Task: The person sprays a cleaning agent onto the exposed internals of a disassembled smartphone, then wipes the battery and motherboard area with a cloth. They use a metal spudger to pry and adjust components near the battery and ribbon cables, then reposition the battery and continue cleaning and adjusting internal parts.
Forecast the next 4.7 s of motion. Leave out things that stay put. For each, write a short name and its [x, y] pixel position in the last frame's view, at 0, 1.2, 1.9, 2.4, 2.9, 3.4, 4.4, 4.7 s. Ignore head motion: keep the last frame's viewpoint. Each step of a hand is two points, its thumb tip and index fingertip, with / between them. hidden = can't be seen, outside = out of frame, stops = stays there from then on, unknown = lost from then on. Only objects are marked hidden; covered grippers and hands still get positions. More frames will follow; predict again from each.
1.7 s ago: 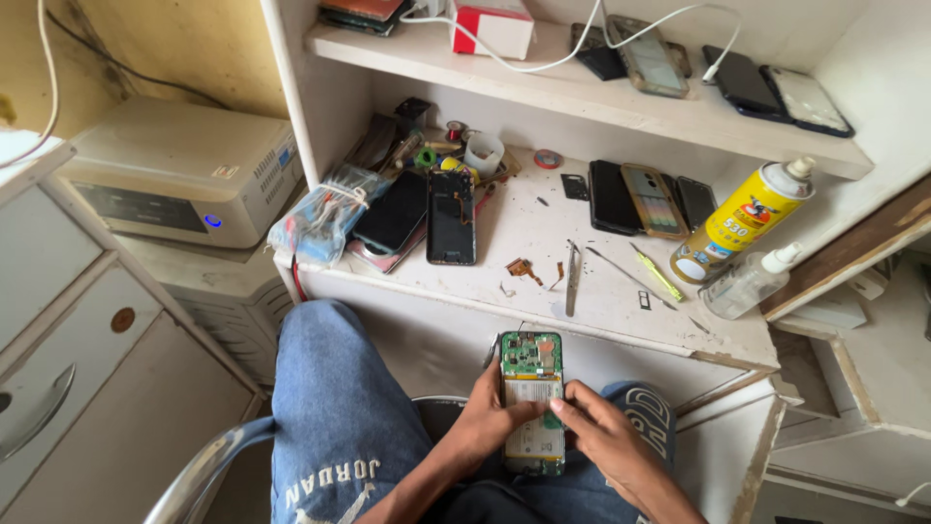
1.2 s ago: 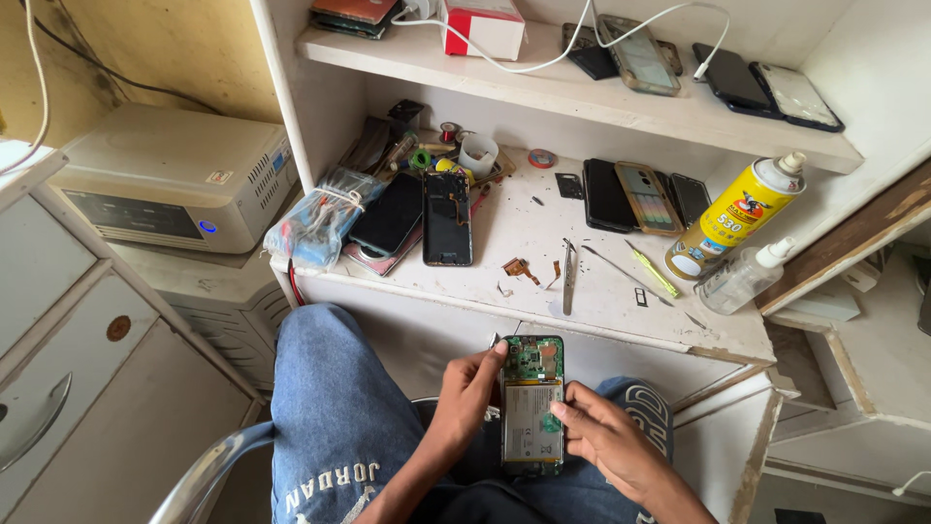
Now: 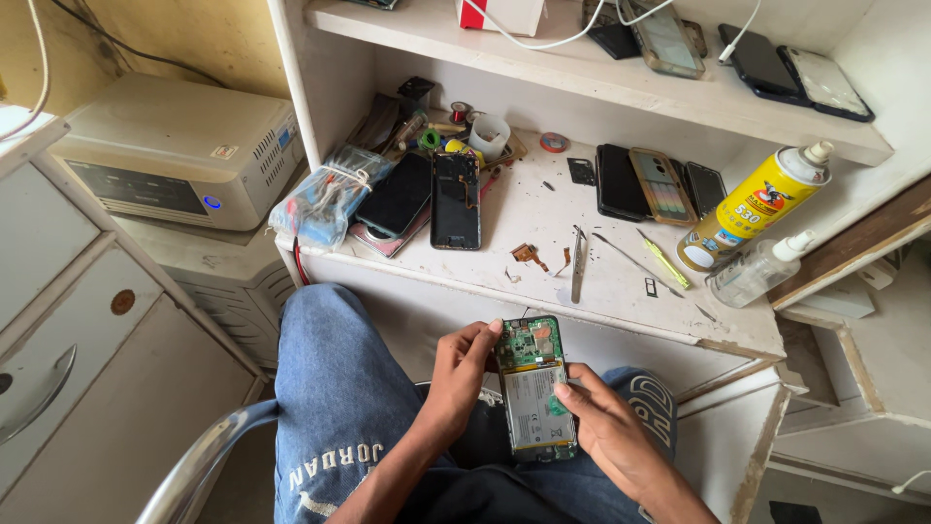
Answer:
opened smartphone with exposed battery and green circuit board: [535, 389] [537, 386] [541, 389] [538, 400] [529, 406] [520, 407] stops
left hand: [496, 326]/[511, 352] [526, 351]/[535, 345] [516, 349]/[534, 349] [513, 357]/[526, 376] [495, 356]/[505, 384] [486, 358]/[500, 379] stops
right hand: [563, 387]/[544, 375] [568, 383]/[551, 374] [574, 388]/[556, 377] [575, 402]/[554, 391] [566, 408]/[546, 398] [551, 406]/[533, 396] stops

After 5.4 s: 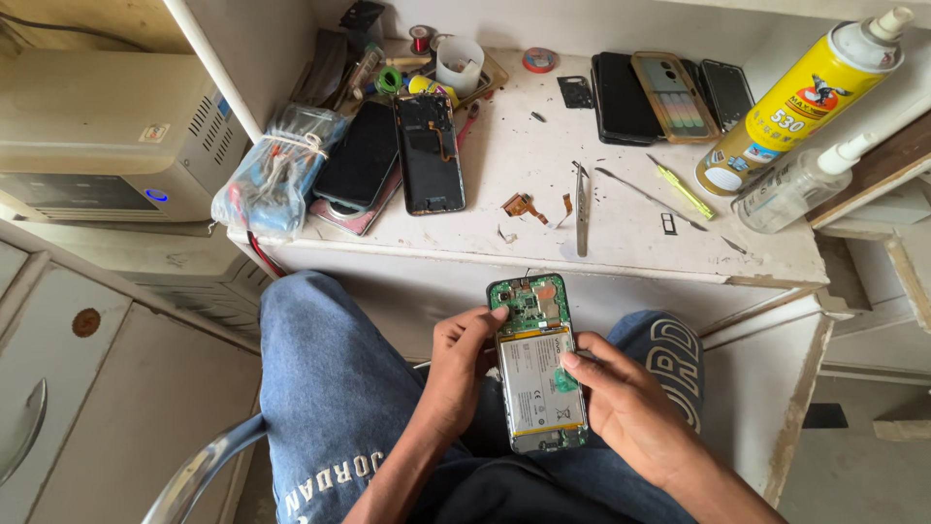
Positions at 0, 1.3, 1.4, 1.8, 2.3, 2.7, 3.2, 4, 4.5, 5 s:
opened smartphone with exposed battery and green circuit board: [538, 364] [551, 336] [551, 311] [542, 227] [509, 224] [521, 215] [516, 243] [525, 200] [522, 187] [514, 184]
left hand: [498, 313]/[513, 335] [536, 337]/[539, 305] [538, 312]/[544, 289] [532, 242]/[541, 218] [499, 225]/[503, 204] [527, 223]/[527, 204] [518, 246]/[518, 242] [505, 186]/[534, 199] [484, 170]/[518, 181] [478, 172]/[509, 172]
right hand: [574, 355]/[550, 350] [591, 346]/[570, 316] [578, 330]/[571, 295] [564, 251]/[566, 214] [554, 225]/[532, 211] [569, 236]/[537, 230] [572, 265]/[554, 263] [570, 218]/[548, 221] [573, 197]/[550, 192] [569, 193]/[546, 184]

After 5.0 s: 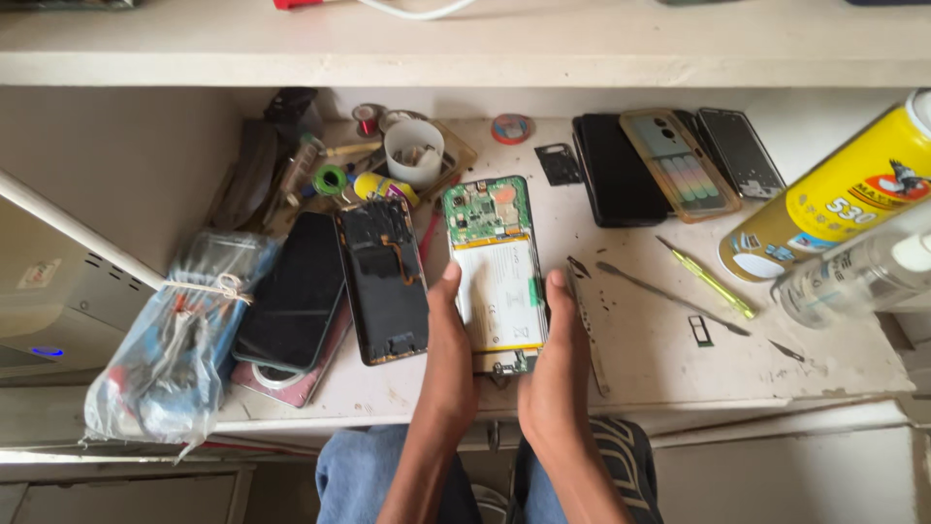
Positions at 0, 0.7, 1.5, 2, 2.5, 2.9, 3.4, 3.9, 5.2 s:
opened smartphone with exposed battery and green circuit board: [495, 275] [496, 277] [494, 279] [501, 274] [503, 283] [514, 288] [517, 285] stops
left hand: [448, 272]/[487, 257] [457, 276]/[500, 273] [458, 280]/[493, 273] [465, 277]/[505, 271] [449, 270]/[506, 261] [461, 268]/[517, 268] [466, 266]/[520, 268] [467, 265]/[519, 268] [474, 267]/[526, 271]
right hand: [562, 284]/[532, 268] [565, 279]/[540, 265] [563, 280]/[534, 271] [571, 273]/[540, 267] [565, 274]/[522, 274] [579, 275]/[531, 273] [583, 275]/[531, 272] [586, 269]/[531, 265] [574, 275]/[545, 268]

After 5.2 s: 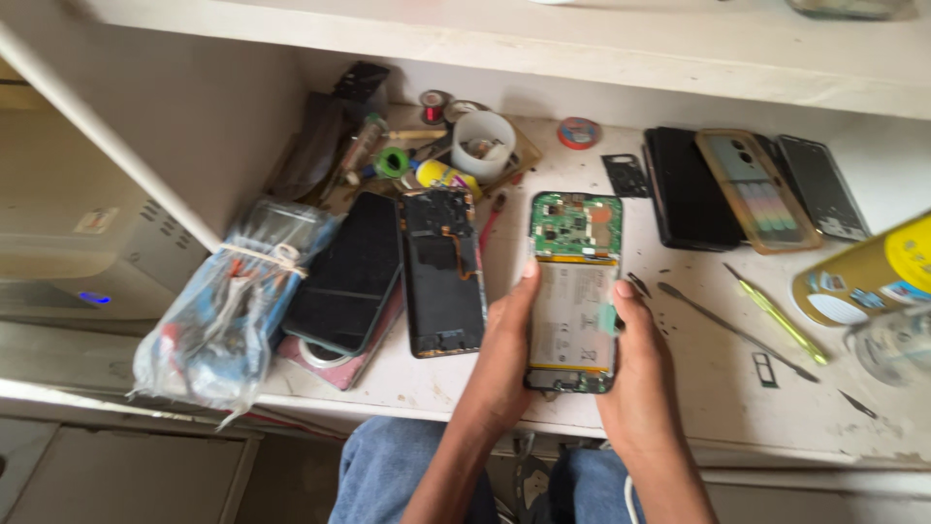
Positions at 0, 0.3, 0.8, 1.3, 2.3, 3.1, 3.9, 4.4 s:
opened smartphone with exposed battery and green circuit board: [573, 291] [576, 292] [571, 295] [565, 291] [552, 280] [546, 282] [561, 287] [563, 279]
yellow-green precision screwdriver: [777, 314] [777, 314] [777, 314] [777, 314] [777, 314] [777, 314] [777, 314] [750, 329]
left hand: [529, 268]/[578, 279] [532, 265]/[586, 282] [528, 270]/[580, 283] [523, 266]/[573, 273] [525, 261]/[556, 262] [521, 266]/[552, 264] [536, 269]/[570, 273] [551, 268]/[576, 268]
right hand: [630, 290]/[597, 279] [622, 291]/[597, 278] [620, 297]/[596, 287] [630, 304]/[609, 273] [592, 365]/[591, 323] [603, 363]/[589, 324] [789, 328]/[802, 312] [765, 318]/[761, 323]

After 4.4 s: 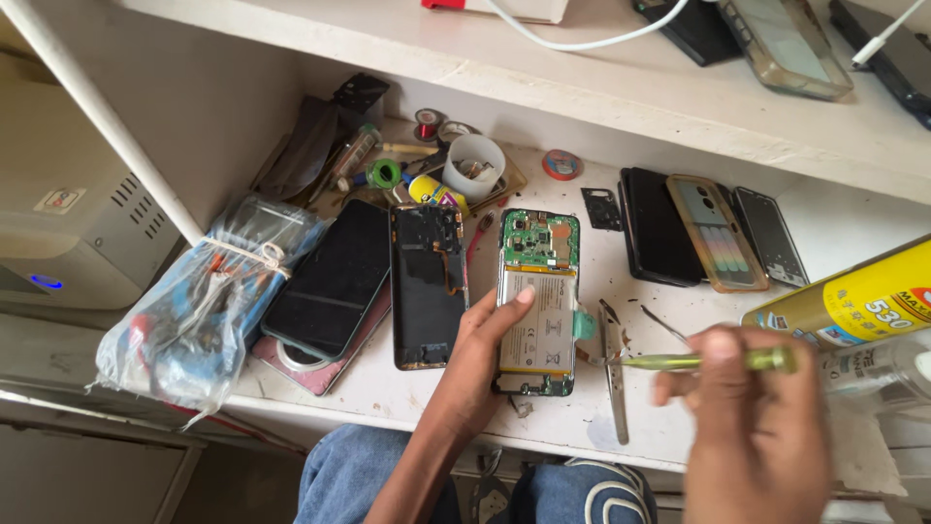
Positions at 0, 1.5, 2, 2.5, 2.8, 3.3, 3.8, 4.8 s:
opened smartphone with exposed battery and green circuit board: [537, 303] [535, 295] [538, 300] [539, 298] [527, 297] [528, 297] [529, 296] [516, 291]
yellow-green precision screwdriver: [704, 361] [553, 410] [530, 414] [510, 418] [625, 385] stops
flat metal spudger: [681, 336] [681, 336] [681, 336] [681, 336] [681, 336] [708, 352] [751, 324] [600, 463]
left hand: [527, 291]/[550, 293] [473, 266]/[555, 273] [488, 271]/[564, 285] [493, 273]/[560, 285] [480, 273]/[549, 280] [482, 272]/[554, 282] [485, 271]/[556, 277] [461, 265]/[541, 265]
right hand: [717, 351]/[713, 356] [521, 394]/[535, 373] [516, 401]/[524, 378] [511, 398]/[523, 372] [613, 394]/[616, 350] [699, 373]/[709, 355] [750, 336]/[763, 331] [593, 446]/[619, 436]

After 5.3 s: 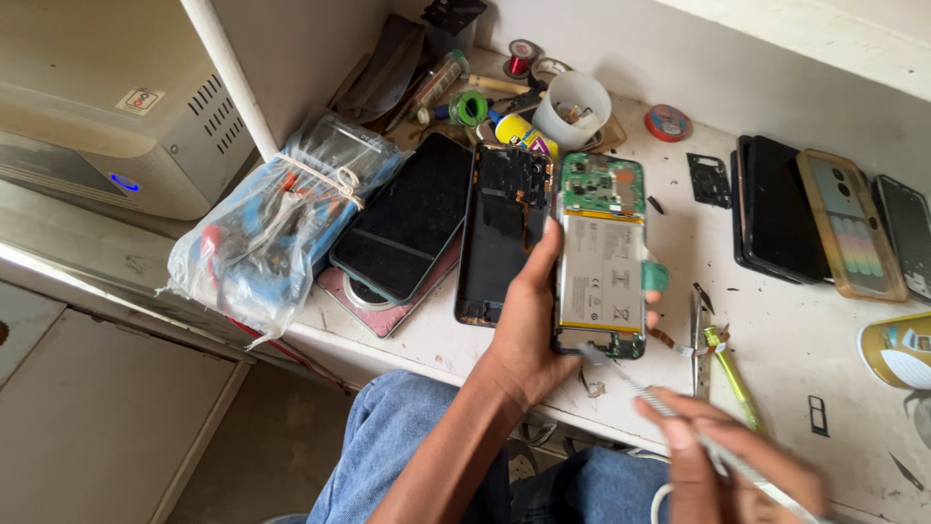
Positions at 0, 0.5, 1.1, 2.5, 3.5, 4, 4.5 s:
opened smartphone with exposed battery and green circuit board: [601, 256] [628, 269] [631, 277] [605, 260] [588, 255] [577, 254] [578, 254]
flat metal spudger: [701, 438] [773, 374] [719, 315] [779, 393] [591, 457] [549, 440] [536, 430]
left hand: [548, 221]/[635, 232] [580, 231]/[660, 250] [585, 236]/[663, 260] [550, 226]/[634, 241] [533, 223]/[615, 232] [525, 220]/[607, 229] [525, 222]/[607, 232]
right hand: [670, 419]/[693, 412] [718, 368]/[763, 350] [723, 323]/[743, 300] [749, 394]/[773, 381] [579, 458]/[602, 468] [527, 461]/[538, 487] [517, 455]/[520, 469]

